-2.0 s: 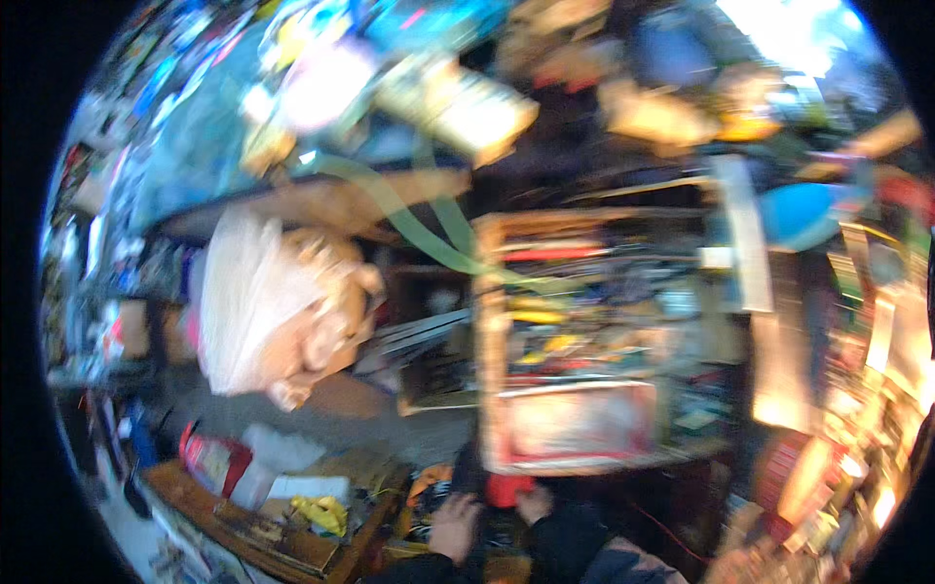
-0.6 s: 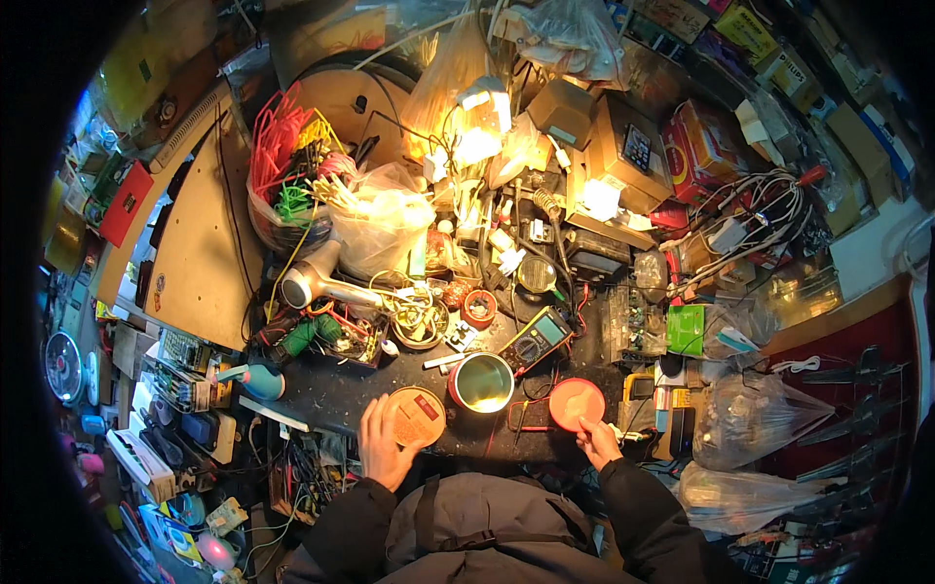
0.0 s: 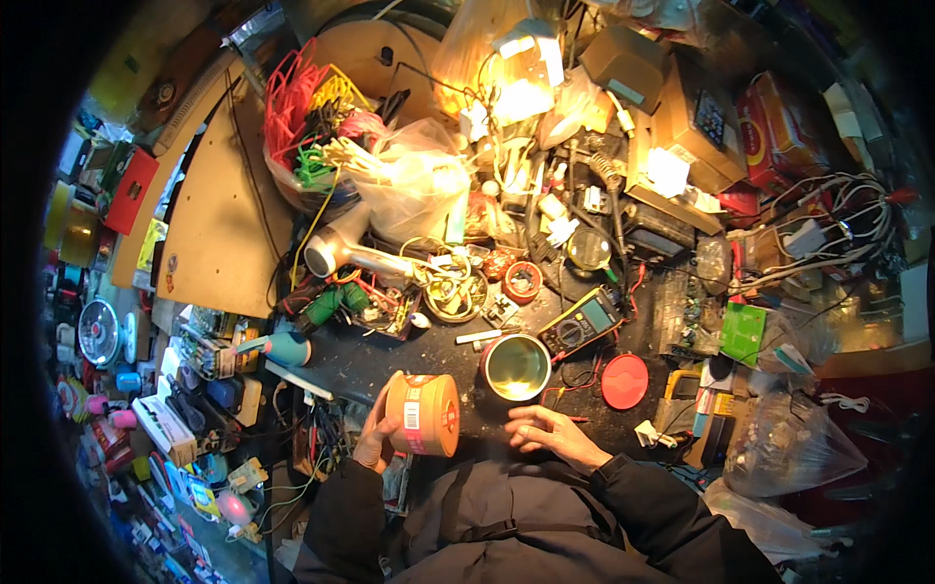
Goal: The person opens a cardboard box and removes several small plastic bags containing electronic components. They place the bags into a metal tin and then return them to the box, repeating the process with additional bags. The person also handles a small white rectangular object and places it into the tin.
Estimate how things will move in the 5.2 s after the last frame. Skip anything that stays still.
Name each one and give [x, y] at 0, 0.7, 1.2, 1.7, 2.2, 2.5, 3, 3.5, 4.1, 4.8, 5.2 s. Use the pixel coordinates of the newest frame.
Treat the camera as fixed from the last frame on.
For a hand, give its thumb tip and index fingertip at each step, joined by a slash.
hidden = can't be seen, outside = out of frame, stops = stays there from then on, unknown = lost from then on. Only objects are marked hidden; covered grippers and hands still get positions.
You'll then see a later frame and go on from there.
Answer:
orange metal tin: [419, 415] [457, 442] [470, 451] [469, 487] [458, 507] [462, 492] [464, 487] [368, 472] [379, 475] [374, 480] [403, 466]
orange round lid: [450, 416] [483, 439] [495, 448] [495, 491] [510, 512] [517, 453] [511, 447] [481, 442] [428, 452] [407, 476] [433, 453]
left hand: [397, 419]/[400, 374] [447, 460]/[432, 400] [462, 474]/[443, 412] [455, 507]/[453, 440] [440, 525]/[440, 457] [415, 486]/[447, 447] [421, 465]/[445, 442] [353, 453]/[389, 437] [395, 452]/[420, 447] [377, 456]/[405, 435] [398, 446]/[412, 429]

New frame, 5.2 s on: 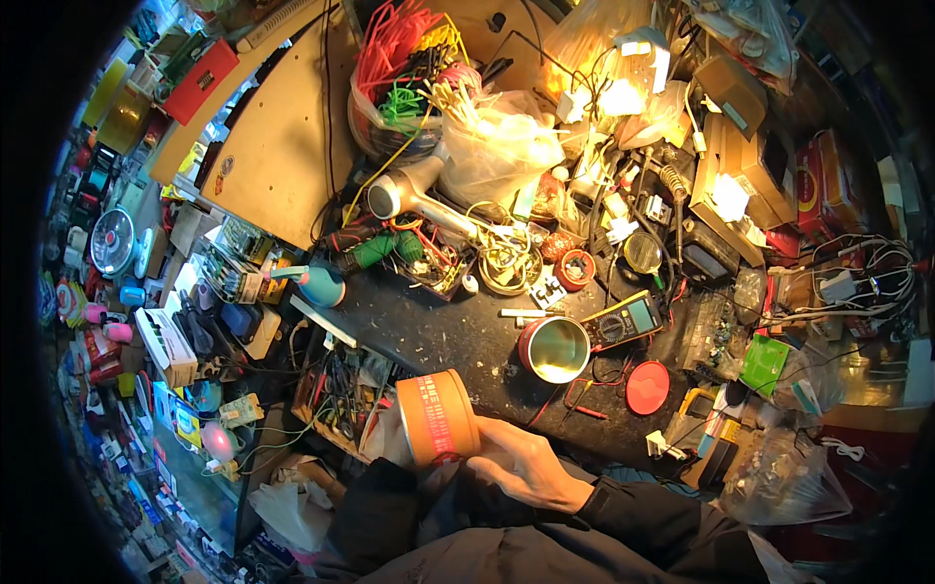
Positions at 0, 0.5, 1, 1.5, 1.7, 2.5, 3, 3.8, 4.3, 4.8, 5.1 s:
orange metal tin: [434, 419] [428, 383] [414, 331] stops
orange round lid: [465, 412] [455, 370] hidden hidden hidden hidden hidden hidden hidden hidden hidden
red metal tin: [555, 349] [555, 349] [555, 349] [534, 364] [500, 396] [520, 405] [518, 409] [517, 410] [512, 407] [513, 423] [522, 420]
red round lid: [647, 387] [647, 387] [645, 388] [643, 391] [622, 398] [552, 398] hidden hidden hidden hidden hidden
left hand: [425, 401]/[441, 387] [398, 373]/[398, 362] [397, 334]/[385, 315] [503, 363]/[503, 356] [496, 389]/[508, 376] [494, 394]/[499, 382] [477, 404]/[492, 379] [492, 403]/[497, 380] [481, 394]/[491, 395] [483, 405]/[490, 403] [503, 404]/[503, 391]
right hand: [471, 465]/[469, 422] [512, 435]/[511, 412] [648, 400]/[672, 388] [659, 403]/[658, 403] [638, 404]/[639, 404] [547, 427]/[550, 385] [527, 441]/[555, 387] [538, 433]/[540, 390] [552, 420]/[550, 380] [546, 433]/[550, 390] [563, 419]/[554, 395]

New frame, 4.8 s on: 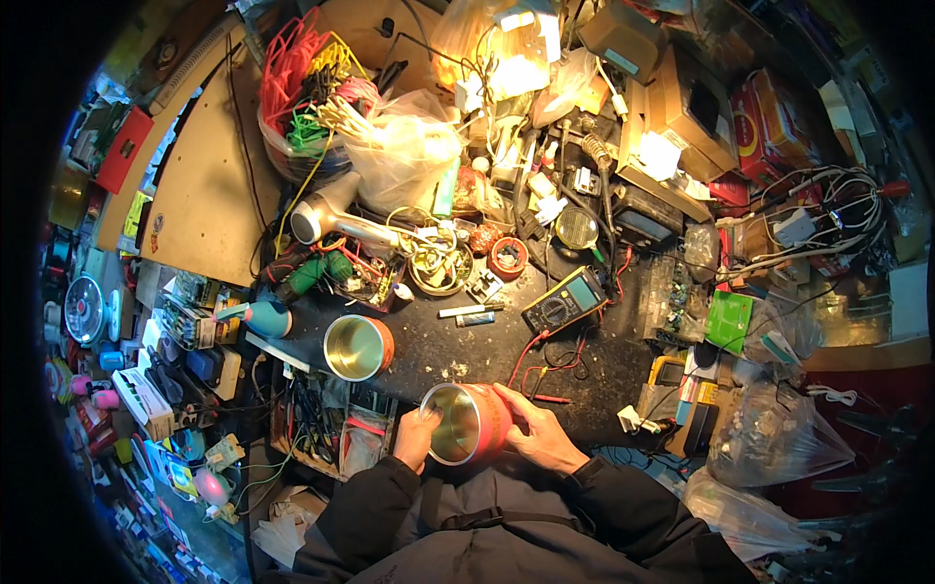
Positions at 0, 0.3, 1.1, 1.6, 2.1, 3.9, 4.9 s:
red metal tin: [465, 423] [473, 419] [469, 424] [468, 415] [484, 375] hidden hidden
left hand: [439, 409]/[447, 405] [454, 406]/[456, 393] [446, 419]/[450, 388] [432, 409]/[448, 398] [346, 366]/[341, 364] [552, 251]/[553, 235] [638, 100]/[633, 109]
right hand: [502, 428]/[499, 384] [516, 412]/[507, 388] [497, 411]/[491, 392] [494, 414]/[482, 399] [500, 383]/[509, 359] [718, 173]/[705, 177] [715, 157]/[702, 165]

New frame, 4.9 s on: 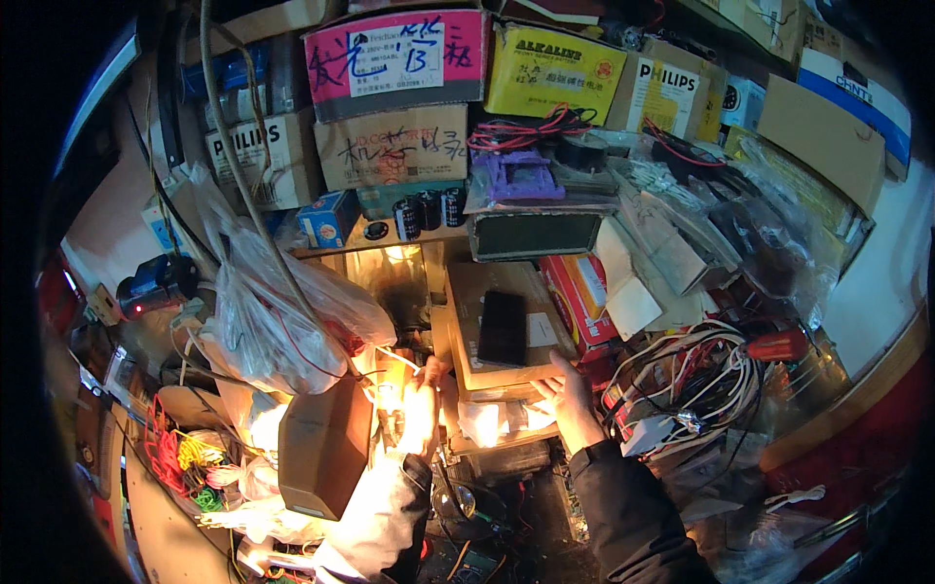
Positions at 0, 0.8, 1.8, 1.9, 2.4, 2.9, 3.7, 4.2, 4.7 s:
flat brown cardboard box with hinged lid: [489, 391] [499, 398] [446, 392] [452, 413] [456, 523] [437, 555] outside outside outside
black smartphone: [503, 327] [513, 321] [538, 316] [538, 321] [522, 346] stops
left hand: [439, 360]/[445, 362] [472, 356]/[464, 352] [420, 429]/[391, 399] [418, 464]/[392, 434] [404, 536]/[383, 509] outside/[377, 551] outside outside outside
right hand: [551, 353]/[550, 356] [566, 353]/[559, 352] [574, 347]/[558, 347] [570, 351]/[555, 348] [548, 365]/[542, 367] [540, 360]/[538, 357] outside/[478, 576] outside outside

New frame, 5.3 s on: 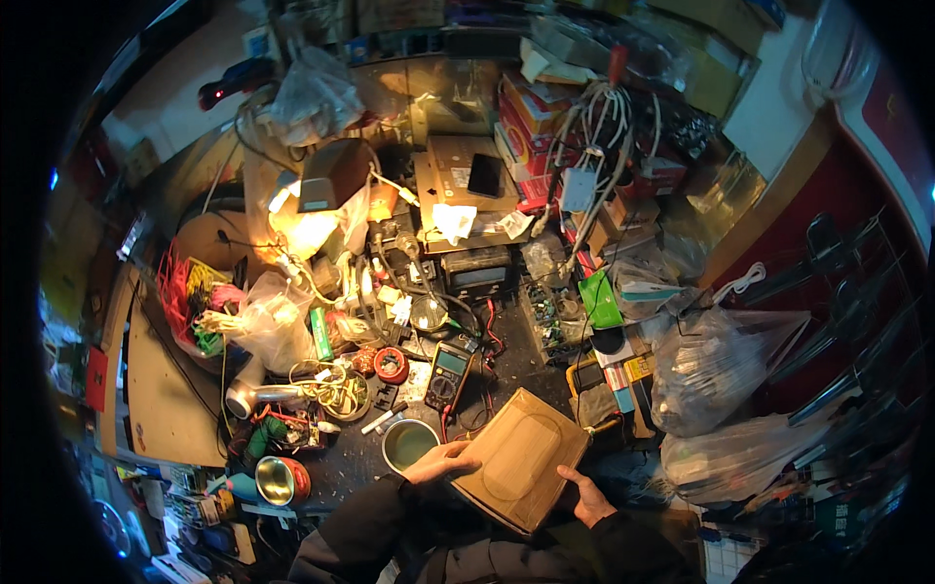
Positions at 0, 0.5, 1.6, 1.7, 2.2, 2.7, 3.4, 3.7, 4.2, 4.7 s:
flat brown cardboard box with hinged lid: [522, 460] [509, 443] [526, 426] [526, 421] [504, 393] [501, 382] stops
clear plastic bag with green and white label: hidden hidden hidden hidden [521, 437] [521, 437] [522, 436] [535, 426] [571, 413] [540, 444]
left hand: [477, 462]/[477, 448] [451, 442]/[439, 444] [461, 472]/[453, 441] [474, 461]/[464, 435] [452, 451]/[450, 438] [462, 478]/[461, 477] [507, 466]/[496, 467] [540, 468]/[536, 452] [492, 471]/[497, 472] [478, 442]/[510, 441]
right hand: [559, 469]/[550, 464] [544, 461]/[545, 463] [552, 453]/[545, 438] [544, 429]/[537, 406] [566, 424]/[558, 407] [554, 454]/[566, 428] [527, 453]/[530, 438] [529, 435]/[538, 432] [592, 410]/[598, 412] [576, 437]/[581, 437]

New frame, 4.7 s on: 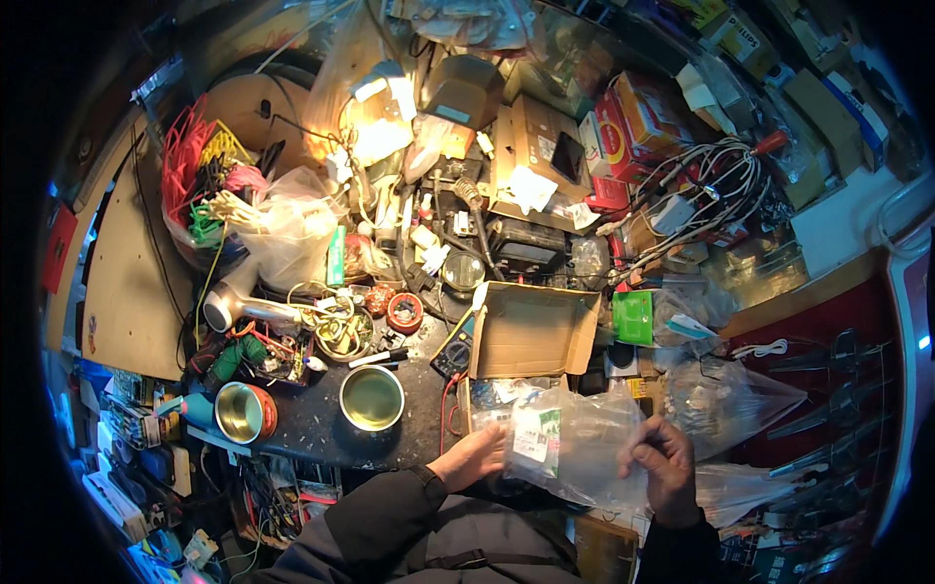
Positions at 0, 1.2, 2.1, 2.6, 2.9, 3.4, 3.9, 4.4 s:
clear plastic bag with green and white label: [573, 442] [482, 452] [493, 450] [488, 449] [486, 450] [490, 453] [488, 446] [458, 456]
left hand: [495, 424]/[517, 427] [403, 440]/[424, 422] [432, 468]/[435, 424] [435, 473]/[434, 429] [425, 459]/[437, 435] [431, 453]/[446, 441] [436, 473]/[440, 437] [444, 460]/[427, 425]
right hand: [635, 446]/[634, 446] [551, 410]/[545, 403] [562, 404]/[557, 397] [559, 405]/[550, 402] [538, 432]/[532, 423] [541, 426]/[535, 424] [538, 428]/[532, 421] [489, 471]/[482, 453]

